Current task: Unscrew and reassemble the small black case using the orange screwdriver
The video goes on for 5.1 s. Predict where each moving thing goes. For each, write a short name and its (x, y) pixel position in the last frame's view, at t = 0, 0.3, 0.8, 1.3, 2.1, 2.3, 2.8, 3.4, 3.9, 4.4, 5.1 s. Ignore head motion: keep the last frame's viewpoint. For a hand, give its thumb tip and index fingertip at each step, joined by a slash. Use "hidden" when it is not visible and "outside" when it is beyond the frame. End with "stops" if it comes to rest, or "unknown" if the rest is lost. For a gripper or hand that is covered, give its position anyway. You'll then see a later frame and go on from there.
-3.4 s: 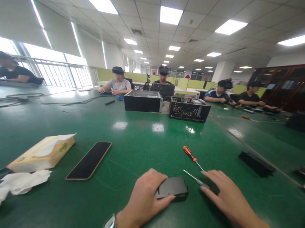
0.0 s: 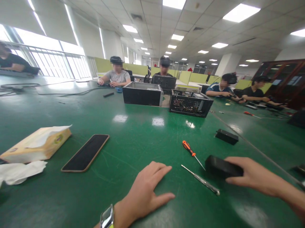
small black plastic case: (224, 168) (170, 193) stops
orange-handled screwdriver: (192, 152) (192, 152) (194, 150) (193, 155) (198, 157) (198, 159) (200, 160) (193, 173) (194, 174) (192, 179) (201, 159)
left hand: (174, 199)/(174, 171) (169, 205)/(172, 184) (168, 200)/(172, 183) (168, 200)/(172, 184) (170, 199)/(171, 183) stops
right hand: (229, 179)/(227, 172) (181, 176)/(181, 168) (194, 148)/(192, 143) (194, 154)/(195, 146) (198, 155)/(200, 145) (195, 160)/(199, 151) (195, 161)/(198, 154) (191, 174)/(192, 168) (190, 176)/(191, 170) (189, 183)/(186, 167) (195, 158)/(197, 158)

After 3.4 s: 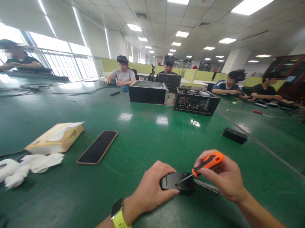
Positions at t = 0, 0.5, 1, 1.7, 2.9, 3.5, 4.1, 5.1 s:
small black plastic case: (177, 182) (177, 183) (177, 183) (177, 183) (178, 183) (177, 182) (238, 150) (238, 147)
orange-handled screwdriver: (201, 167) (202, 169) (200, 172) (209, 154) (205, 160) stops
clear-handled tester screwdriver: (205, 185) (205, 185) (205, 185) (205, 185) (203, 188) (212, 191) stops
left hand: (178, 192)/(179, 177) (179, 192)/(179, 177) (178, 193)/(178, 178) (178, 193)/(179, 178) (180, 194)/(179, 176) (174, 190)/(177, 174) (168, 173)/(169, 160) (167, 172)/(169, 163)
right hand: (199, 169)/(200, 163) (198, 170)/(199, 165) (197, 177)/(194, 162) (203, 153)/(205, 154) (205, 194)/(211, 195) (194, 188)/(190, 167) (237, 151)/(242, 152) (237, 148)/(241, 145)

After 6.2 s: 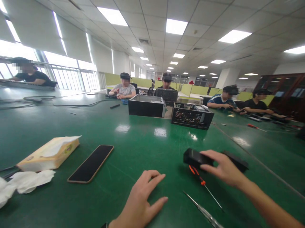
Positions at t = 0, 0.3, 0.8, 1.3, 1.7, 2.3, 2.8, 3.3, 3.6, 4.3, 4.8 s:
small black plastic case: (198, 159) (167, 201) stops
orange-handled screwdriver: (200, 178) (200, 178) (200, 178) (196, 173) (196, 164) (186, 163) (186, 164) (189, 172) (190, 174) (185, 179) (186, 190)
clear-handled tester screwdriver: (204, 212) (207, 214) (211, 218) (205, 217) stops
left hand: (164, 198)/(167, 176) (166, 210)/(168, 192) (165, 207)/(167, 192) (166, 207)/(167, 193) (167, 206)/(167, 191) (166, 207)/(167, 191) (168, 210)/(167, 190) (168, 211)/(166, 190) (169, 211)/(167, 191) (170, 214)/(168, 192) (169, 211)/(168, 192)
right hand: (204, 164)/(200, 155) (172, 218)/(169, 188) (195, 194)/(198, 199) (193, 178)/(197, 177) (198, 158)/(198, 145) (189, 157)/(187, 144) (187, 160)/(186, 148) (193, 162)/(193, 158) (197, 164)/(194, 159) (190, 169)/(187, 164) (189, 190)/(195, 181)

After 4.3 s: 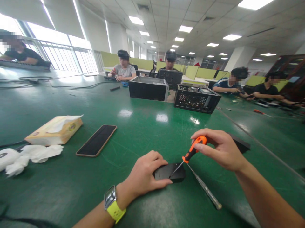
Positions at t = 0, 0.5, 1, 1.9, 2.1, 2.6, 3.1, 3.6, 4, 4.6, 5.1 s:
small black plastic case: (169, 173) (170, 173) (169, 173) (169, 174) (169, 174) (169, 174) (169, 174) (167, 171) (166, 176) (211, 143) (218, 136)
orange-handled screwdriver: (191, 153) (191, 163) (198, 142) (183, 134) stops
clear-handled tester screwdriver: (204, 186) (204, 186) (204, 186) (204, 181) (204, 177) (202, 177) (203, 174) (192, 171) (198, 162) stops
left hand: (171, 183)/(169, 166) (171, 181)/(169, 166) (170, 183)/(169, 165) (170, 182)/(167, 166) (170, 182)/(168, 166) (171, 182)/(168, 166) (171, 181)/(168, 166) (169, 179)/(167, 165) (167, 180)/(167, 166) (164, 164)/(163, 154) (163, 164)/(164, 158)
right hand: (194, 146)/(191, 141) (193, 164)/(198, 157) (203, 140)/(201, 142) (204, 184)/(206, 186) (201, 181)/(202, 182) (200, 178)/(201, 182) (198, 176)/(200, 181) (189, 171)/(188, 175) (191, 163)/(190, 157) (208, 144)/(212, 144) (217, 136)/(221, 135)

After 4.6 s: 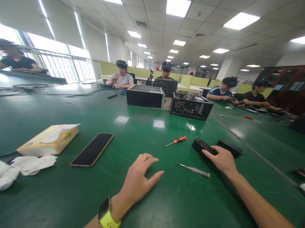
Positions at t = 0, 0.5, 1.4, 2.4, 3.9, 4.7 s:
small black plastic case: (205, 149) (212, 143) (210, 140) stops
small black plastic case: (230, 148) (230, 148) (170, 173) (164, 177) stops
orange-handled screwdriver: (178, 141) (178, 141) (178, 141) (186, 137) (192, 156) (192, 159)
left hand: (161, 172)/(160, 162) (160, 172)/(161, 166) (165, 184)/(163, 160) (163, 184)/(164, 172) (167, 185)/(165, 172) (167, 186)/(165, 172)
right hand: (204, 151)/(208, 151) (212, 143)/(216, 141) (175, 181)/(174, 163) (192, 141)/(189, 142) (196, 152)/(198, 154) (192, 147)/(198, 155)

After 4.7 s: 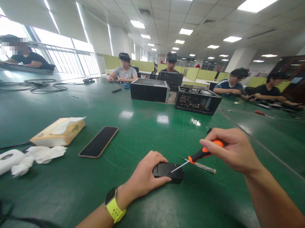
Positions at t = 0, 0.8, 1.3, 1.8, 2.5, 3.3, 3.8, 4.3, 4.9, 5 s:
orange-handled screwdriver: (199, 154) (190, 157) (191, 159) (188, 158) (192, 161) (198, 158) (199, 152) stops
clear-handled tester screwdriver: (201, 166) (201, 166) (201, 166) (201, 166) (201, 166) (201, 166) (201, 178) (201, 177) (188, 180) (186, 179)
left hand: (171, 180)/(169, 166) (171, 180)/(169, 165) (171, 181)/(169, 166) (171, 181)/(170, 167) (170, 181)/(169, 166) (168, 179)/(169, 165) (170, 179)/(168, 165) (170, 179)/(168, 166) (164, 172)/(167, 169) (164, 171)/(168, 168)
right hand: (199, 142)/(205, 151) (191, 145)/(197, 153) (192, 154)/(189, 146) (191, 158)/(188, 147) (188, 157)/(189, 154) (198, 170)/(198, 165) (202, 181)/(205, 182) (197, 178)/(201, 181) (183, 178)/(188, 185) (183, 177)/(188, 184)

